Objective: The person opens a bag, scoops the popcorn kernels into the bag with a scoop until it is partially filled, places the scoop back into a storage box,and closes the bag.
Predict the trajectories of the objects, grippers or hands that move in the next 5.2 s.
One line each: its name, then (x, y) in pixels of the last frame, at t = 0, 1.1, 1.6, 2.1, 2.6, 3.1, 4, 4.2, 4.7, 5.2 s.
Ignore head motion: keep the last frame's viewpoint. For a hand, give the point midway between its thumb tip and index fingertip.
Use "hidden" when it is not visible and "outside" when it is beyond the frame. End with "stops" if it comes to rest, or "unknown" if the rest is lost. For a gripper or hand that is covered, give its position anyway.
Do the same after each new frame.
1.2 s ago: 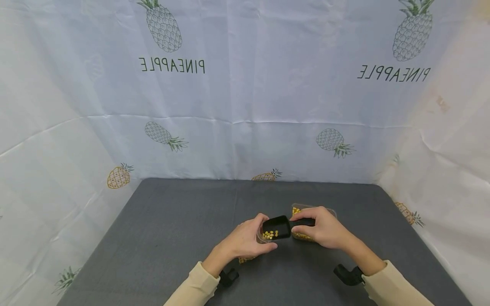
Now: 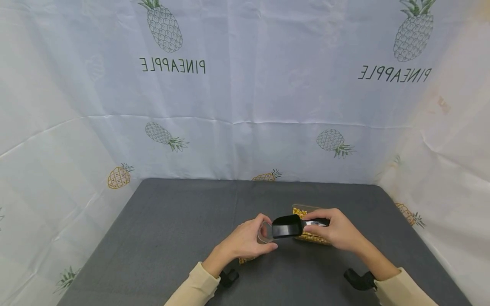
black plastic scoop: (295, 225) (319, 223) (328, 223) (335, 224) (333, 227) (327, 226) (320, 224) (317, 224) (318, 224) (324, 222)
right hand: (305, 226) (330, 226) (340, 226) (346, 227) (343, 229) (336, 228) (327, 228) (324, 227) (325, 227) (333, 225)

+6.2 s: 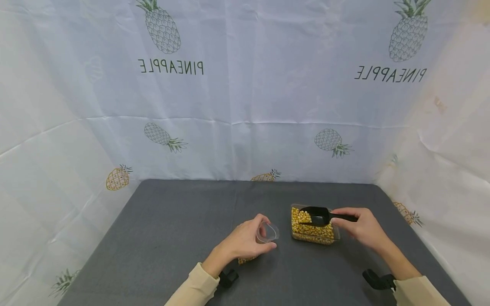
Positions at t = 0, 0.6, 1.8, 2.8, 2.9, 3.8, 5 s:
black plastic scoop: (324, 216) (316, 215) (294, 224) (284, 226) (283, 226) (284, 228) (312, 222)
right hand: (334, 220) (328, 219) (303, 225) (293, 228) (293, 228) (290, 229) (324, 225)

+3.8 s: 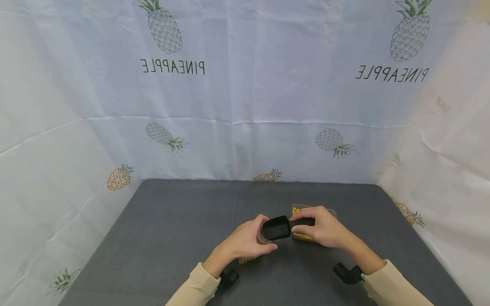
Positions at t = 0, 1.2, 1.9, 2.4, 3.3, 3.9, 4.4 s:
black plastic scoop: (284, 227) (312, 221) (330, 221) (330, 227) (323, 227) (336, 230) (336, 230)
clear zip bag with popcorn kernels: (260, 241) (256, 237) (254, 243) (252, 242) (252, 236) (254, 232) (258, 231)
left hand: (274, 238) (270, 237) (265, 227) (261, 224) (254, 214) stops
right hand: (291, 229) (325, 225) (341, 226) (341, 231) (329, 228) (304, 230) (282, 230)

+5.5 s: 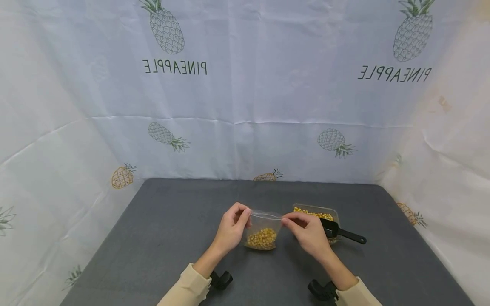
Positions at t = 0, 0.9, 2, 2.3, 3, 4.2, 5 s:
left hand: (250, 216) (251, 221) (253, 219) (254, 220) (260, 223) stops

